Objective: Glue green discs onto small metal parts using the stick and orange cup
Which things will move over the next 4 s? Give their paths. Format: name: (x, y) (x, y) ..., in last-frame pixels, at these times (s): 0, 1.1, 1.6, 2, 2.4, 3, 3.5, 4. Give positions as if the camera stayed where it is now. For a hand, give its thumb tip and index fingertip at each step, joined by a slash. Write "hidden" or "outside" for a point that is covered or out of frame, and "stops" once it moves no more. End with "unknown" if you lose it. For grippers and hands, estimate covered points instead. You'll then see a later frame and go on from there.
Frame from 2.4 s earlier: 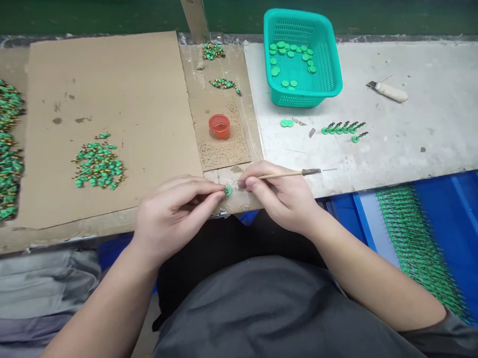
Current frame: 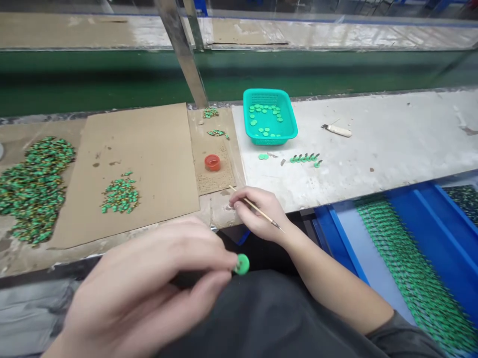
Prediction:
small green and gold part with green disc: (241, 265) (230, 208) (222, 241) (218, 247) (218, 250) (213, 209) stops
wooden stick with needle tip: (255, 208) (329, 240) (265, 248) (260, 256) (261, 260) (255, 231) (247, 181) (243, 176)
left hand: (224, 274)/(231, 269) (224, 208)/(226, 206) (203, 252)/(208, 239) (197, 258)/(202, 246) (203, 250)/(207, 245) (207, 211)/(211, 211) (212, 211)/(217, 211) (211, 209)/(217, 209)
right hand: (237, 204)/(230, 206) (297, 223)/(291, 221) (225, 251)/(224, 236) (220, 256)/(219, 246) (217, 263)/(223, 253) (240, 208)/(229, 201) (229, 201)/(226, 203) (225, 201)/(228, 208)

